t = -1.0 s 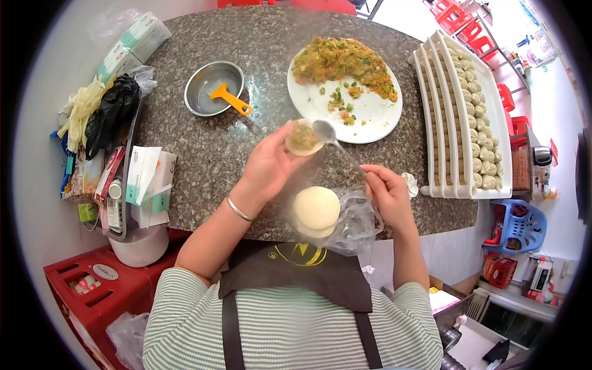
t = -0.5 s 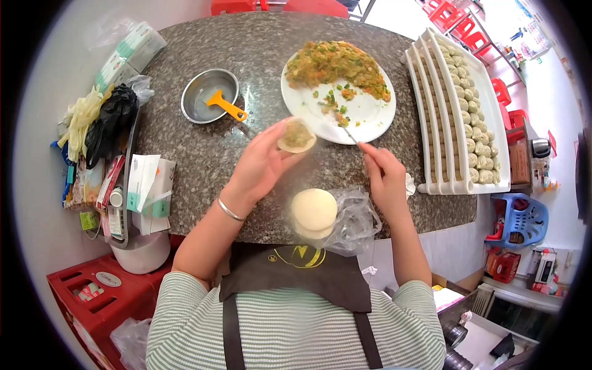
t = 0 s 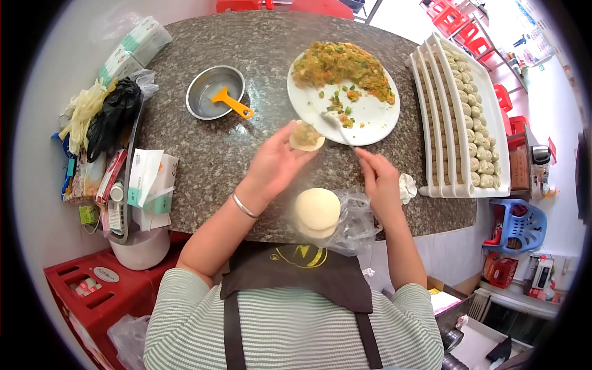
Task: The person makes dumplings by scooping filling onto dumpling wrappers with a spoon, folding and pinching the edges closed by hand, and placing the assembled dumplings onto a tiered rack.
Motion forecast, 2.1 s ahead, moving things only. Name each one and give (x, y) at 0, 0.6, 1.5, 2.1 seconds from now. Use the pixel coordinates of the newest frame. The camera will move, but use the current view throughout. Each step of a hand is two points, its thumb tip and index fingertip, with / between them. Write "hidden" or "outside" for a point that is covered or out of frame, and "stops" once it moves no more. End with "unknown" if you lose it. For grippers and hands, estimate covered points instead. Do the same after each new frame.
metal spoon: (347, 140) (347, 143) (383, 127) (383, 127)
round dumpling wrapper with filling: (306, 136) (304, 131) (331, 110) (329, 113)
left hand: (292, 122)/(309, 121) (290, 116)/(306, 114) (329, 119)/(325, 93) (321, 118)/(324, 105)
right hand: (367, 162)/(363, 150) (371, 170)/(363, 159) (346, 114)/(343, 108) (341, 114)/(340, 110)

